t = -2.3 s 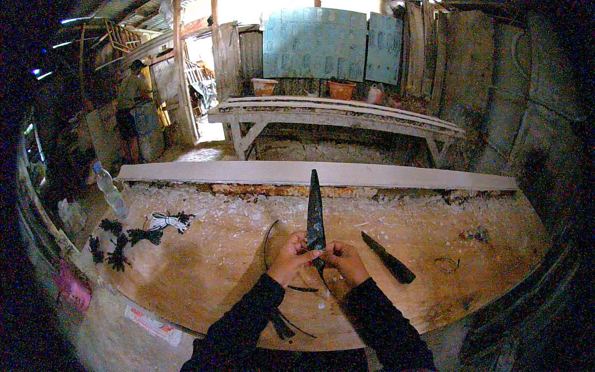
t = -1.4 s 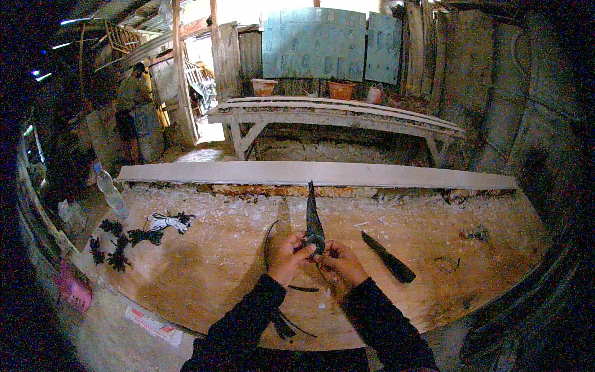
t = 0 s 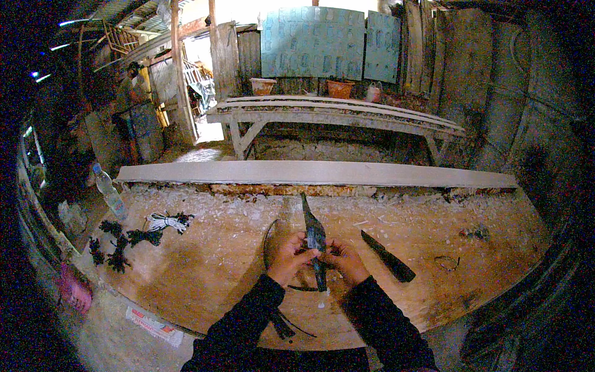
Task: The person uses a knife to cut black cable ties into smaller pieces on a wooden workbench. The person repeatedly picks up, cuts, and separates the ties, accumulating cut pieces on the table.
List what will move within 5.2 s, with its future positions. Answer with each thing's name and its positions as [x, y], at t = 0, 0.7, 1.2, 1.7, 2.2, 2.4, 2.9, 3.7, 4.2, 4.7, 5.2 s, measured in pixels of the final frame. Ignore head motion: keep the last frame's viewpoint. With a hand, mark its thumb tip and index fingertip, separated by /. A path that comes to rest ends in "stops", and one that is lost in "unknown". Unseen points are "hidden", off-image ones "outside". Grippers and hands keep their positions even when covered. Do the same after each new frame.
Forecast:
wide black rubber strip: [315, 242] [315, 245] [318, 243] [320, 242] [314, 243] [313, 243] [318, 240] [317, 245] [302, 236] [307, 246] [313, 250]
left hand: [317, 251]/[314, 240] [313, 249]/[312, 241] [322, 256]/[322, 243] [320, 255]/[319, 248] [314, 250]/[307, 252] [315, 248]/[308, 251] [314, 250]/[311, 242] [312, 243]/[309, 239] [305, 241]/[305, 238] [312, 247]/[311, 245] [316, 252]/[317, 250]
right hand: [320, 255]/[321, 248] [322, 250]/[327, 248] [324, 248]/[329, 244] [323, 249]/[329, 245] [320, 257]/[323, 250] [320, 257]/[323, 251] [316, 261]/[318, 249] [313, 268]/[312, 250] [310, 296]/[299, 277] [315, 257]/[316, 253] [323, 253]/[323, 254]

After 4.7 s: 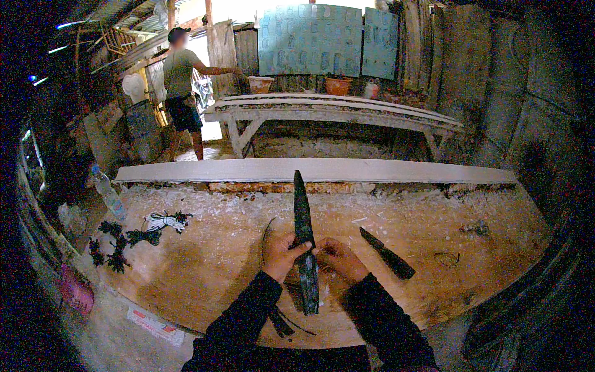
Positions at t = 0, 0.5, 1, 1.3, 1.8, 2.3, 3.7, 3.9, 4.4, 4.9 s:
wide black rubber strip: [305, 244] [311, 247] [312, 251] [312, 254] [312, 256] [314, 252] [314, 250] [319, 252] stops
left hand: [310, 244]/[309, 242] [315, 250]/[315, 247] [318, 252]/[317, 249] [314, 253]/[315, 250] [317, 253]/[319, 248] [319, 252]/[319, 251] [317, 253]/[318, 249] [322, 256]/[321, 249] [319, 253]/[318, 254] [318, 253]/[317, 251]
right hand: [313, 254]/[314, 250] [322, 250]/[322, 251] [323, 252]/[323, 250] [322, 253]/[325, 250] [322, 253]/[326, 249] [324, 253]/[324, 254] [334, 245]/[338, 250] [327, 252]/[328, 255] stops

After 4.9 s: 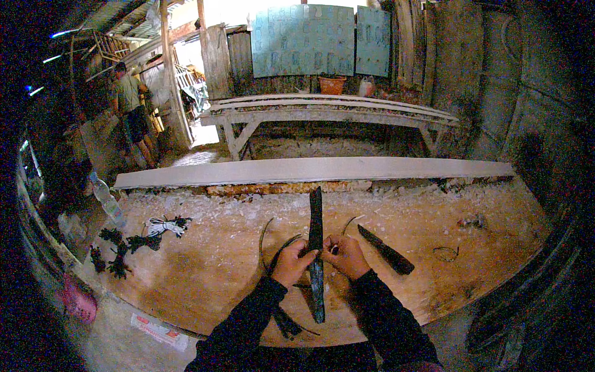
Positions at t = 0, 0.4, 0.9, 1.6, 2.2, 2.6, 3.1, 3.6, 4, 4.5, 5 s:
wide black rubber strip: [316, 253] [316, 253] [315, 250] [254, 228] [283, 239] [313, 252] [317, 252] [317, 253] [319, 251] [311, 247] [238, 224]
left hand: [316, 252]/[315, 250] [317, 252]/[318, 251] [316, 251]/[318, 251] [235, 217]/[239, 215] [278, 230]/[279, 231] [314, 251]/[314, 245] [314, 253]/[312, 251] [314, 254]/[310, 254] [317, 255]/[316, 255] [294, 240]/[298, 239] [229, 214]/[232, 226]
right hand: [321, 253]/[327, 251] [322, 254]/[328, 251] [323, 253]/[325, 255] [344, 254]/[349, 249] [344, 249]/[350, 246] [321, 251]/[322, 255] [322, 250]/[323, 251] [320, 255]/[323, 253] [322, 251]/[325, 249] [329, 252]/[334, 245] [339, 246]/[348, 243]

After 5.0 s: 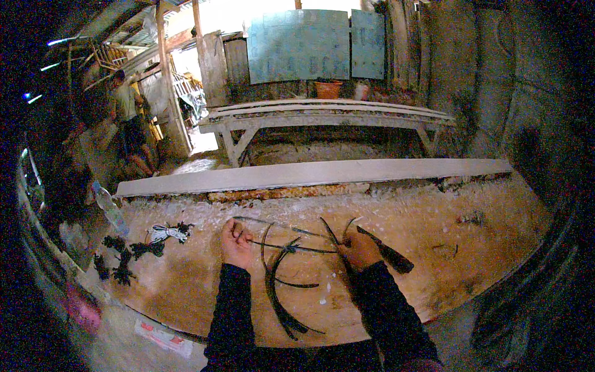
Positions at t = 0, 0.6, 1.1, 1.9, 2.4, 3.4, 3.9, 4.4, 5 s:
wide black rubber strip: [240, 229] [231, 230] [296, 238] [306, 241] [301, 227] [316, 232] [321, 231] [319, 227] [288, 201]
thin black rubber strip: [327, 245] [338, 251] [328, 263] stops
left hand: [231, 219]/[234, 231] [226, 219]/[229, 223] [291, 241]/[289, 243] [292, 246]/[291, 248] [273, 233]/[273, 230] [276, 245]/[278, 243] [276, 250]/[278, 246] [276, 249]/[276, 244] [296, 242]/[292, 246]
right hand: [339, 248]/[348, 244] [339, 247]/[345, 244] [335, 236]/[336, 228] [344, 228]/[342, 229] [356, 219]/[355, 222] [375, 213]/[375, 216] [382, 213]/[379, 212] [377, 215]/[376, 216] [328, 241]/[330, 240]

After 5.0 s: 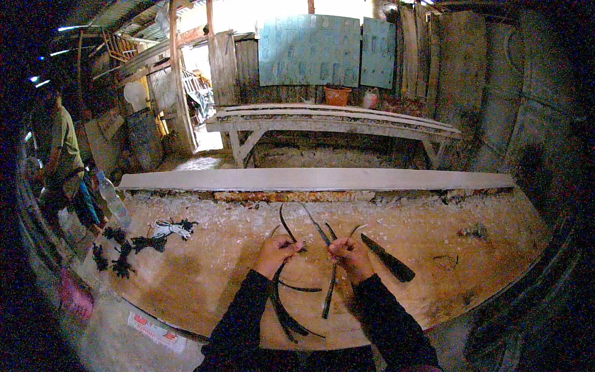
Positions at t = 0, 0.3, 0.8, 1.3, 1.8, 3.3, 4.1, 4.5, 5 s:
wide black rubber strip: [296, 205] [296, 222] [293, 231] [296, 231] [299, 232] [300, 229] [310, 226] [306, 224] [299, 223]
left hand: [301, 246]/[297, 249] [314, 253]/[310, 260] [313, 254]/[309, 260] [312, 254]/[310, 256] [313, 254]/[311, 256] [309, 250]/[312, 254] [314, 253]/[315, 252] [313, 252]/[315, 252] [308, 247]/[312, 247]
right hand: [334, 246]/[336, 246] [325, 253]/[325, 250] [323, 258]/[323, 255] [321, 260]/[321, 257] [321, 259]/[322, 257] [320, 258]/[321, 256] [320, 258]/[322, 256] [319, 258]/[322, 256] [320, 257]/[316, 253]

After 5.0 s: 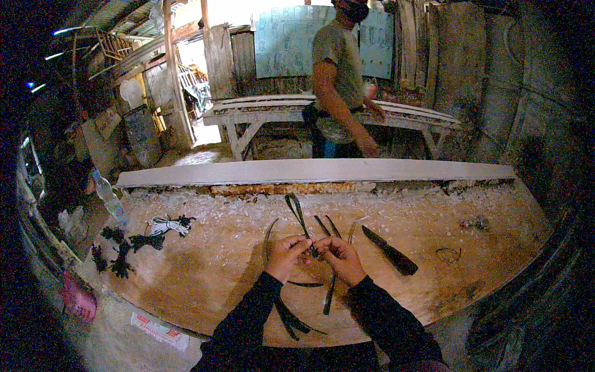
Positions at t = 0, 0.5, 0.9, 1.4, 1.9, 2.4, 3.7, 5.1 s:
wide black rubber strip: [298, 216] [300, 219] [300, 217] [296, 222] [293, 217] [306, 218] [328, 226] [333, 241]
left hand: [308, 241]/[312, 241] [306, 240]/[311, 240] [310, 243]/[314, 242] [315, 246]/[317, 247] [310, 243]/[312, 245] [312, 246]/[310, 245] [315, 250]/[311, 247] [313, 253]/[312, 240]

